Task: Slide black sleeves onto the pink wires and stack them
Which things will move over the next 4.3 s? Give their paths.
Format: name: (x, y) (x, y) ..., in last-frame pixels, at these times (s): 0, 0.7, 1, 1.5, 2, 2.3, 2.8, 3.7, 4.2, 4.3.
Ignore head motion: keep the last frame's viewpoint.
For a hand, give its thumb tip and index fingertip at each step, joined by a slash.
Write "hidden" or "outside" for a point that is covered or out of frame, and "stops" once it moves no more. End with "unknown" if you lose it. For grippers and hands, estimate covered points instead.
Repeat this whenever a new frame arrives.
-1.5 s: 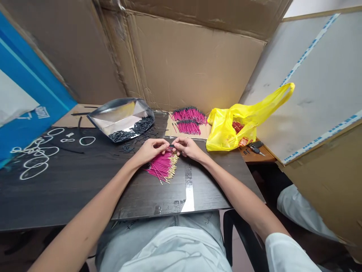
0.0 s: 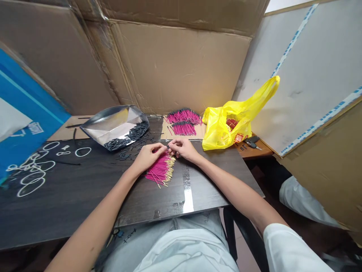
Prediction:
small bunch of pink wires with black sleeves: (169, 147) (166, 144) (167, 143) (166, 140) (188, 123) (193, 128) (193, 128) hidden hidden hidden
handful of short black sleeves: hidden hidden hidden hidden hidden hidden hidden (124, 142) (139, 143) (142, 143)
left hand: (168, 149)/(166, 154) (166, 148)/(165, 154) (165, 148)/(163, 156) (165, 147)/(166, 156) (160, 145)/(163, 150) (159, 146)/(162, 149) (160, 147)/(162, 149) (128, 147)/(132, 145) (146, 143)/(139, 139) (148, 144)/(143, 140)
right hand: (167, 146)/(170, 147) (163, 146)/(167, 148) (163, 145)/(168, 147) (161, 145)/(167, 148) (187, 124)/(189, 126) (196, 129)/(196, 132) (197, 129)/(196, 132) (169, 147)/(167, 148) stops

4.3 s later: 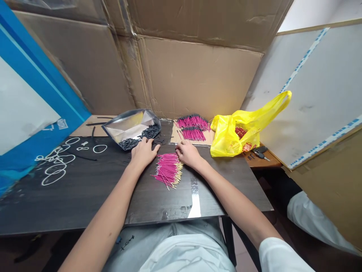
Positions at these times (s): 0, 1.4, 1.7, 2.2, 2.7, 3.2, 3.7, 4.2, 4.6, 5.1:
handful of short black sleeves: (153, 144) (153, 146) (154, 145) (158, 146) (158, 146) (160, 146) (164, 146) (164, 147) (166, 147) (169, 147)
left hand: (159, 145)/(154, 141) (150, 143)/(153, 142) (157, 147)/(151, 145) (155, 149)/(158, 142) (156, 148)/(156, 145) (159, 149)/(158, 143) (162, 147)/(163, 143) (156, 147)/(159, 143) (160, 149)/(164, 143) (165, 147)/(170, 143)
right hand: (177, 150)/(176, 150) (176, 150)/(177, 151) (175, 150)/(177, 151) (175, 151)/(175, 152) (173, 153)/(172, 154) (173, 154)/(171, 155) (173, 154)/(171, 155) (173, 154)/(171, 155) (174, 154)/(171, 155) (176, 149)/(173, 150)

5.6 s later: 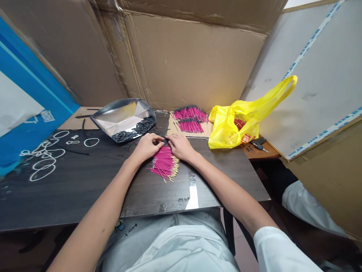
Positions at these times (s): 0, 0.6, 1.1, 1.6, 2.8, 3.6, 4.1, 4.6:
right hand: (170, 142)/(165, 138) (170, 142)/(165, 141) (168, 143)/(166, 142) (172, 141)/(170, 142) (179, 140)/(177, 139) (168, 144)/(166, 143) (173, 146)/(169, 142) (171, 144)/(170, 145)

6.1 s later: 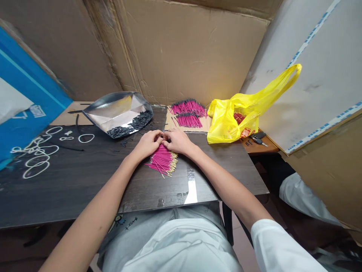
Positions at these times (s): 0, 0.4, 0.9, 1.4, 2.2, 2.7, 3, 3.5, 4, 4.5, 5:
left hand: (163, 139)/(165, 139) (163, 137)/(166, 138) (166, 141)/(166, 143) (166, 139)/(165, 142) (166, 136)/(165, 139) stops
right hand: (163, 142)/(165, 141) (168, 135)/(170, 137) (178, 138)/(179, 140) (171, 139)/(171, 141) (171, 135)/(171, 137) (171, 137)/(171, 138) (171, 137)/(171, 138) (171, 139)/(169, 140) (168, 137)/(168, 139) stops

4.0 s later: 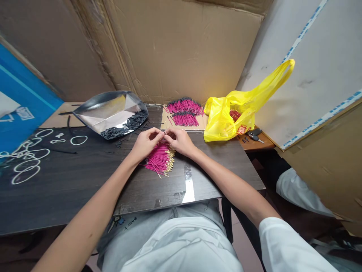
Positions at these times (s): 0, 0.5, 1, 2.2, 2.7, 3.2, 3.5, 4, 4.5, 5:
left hand: (165, 134)/(163, 139) (165, 136)/(163, 135) (164, 136)/(166, 134) (164, 136)/(166, 133) (164, 134)/(166, 131) (168, 138)/(167, 128) (169, 138)/(169, 132) stops

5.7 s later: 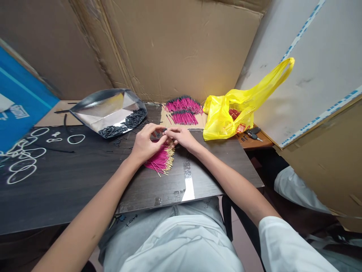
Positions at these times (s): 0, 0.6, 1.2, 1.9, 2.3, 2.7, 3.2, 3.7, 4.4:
handful of short black sleeves: (165, 131) (165, 131) (165, 130) (177, 126) (174, 129) (172, 131) (172, 132) (168, 135) (168, 135)
left hand: (166, 135)/(167, 131) (163, 132)/(163, 134) (164, 131)/(163, 133) (165, 142)/(168, 142) (166, 144)/(167, 145) (167, 145)/(168, 145) (167, 140)/(166, 143) (165, 139)/(165, 141) (163, 136)/(162, 141)
right hand: (164, 134)/(165, 137) (162, 135)/(163, 135) (163, 131)/(164, 131) (176, 125)/(178, 125) (174, 128)/(175, 128) (172, 132)/(173, 131) (173, 132)/(174, 132) (167, 134)/(169, 134) (168, 135)/(171, 134)

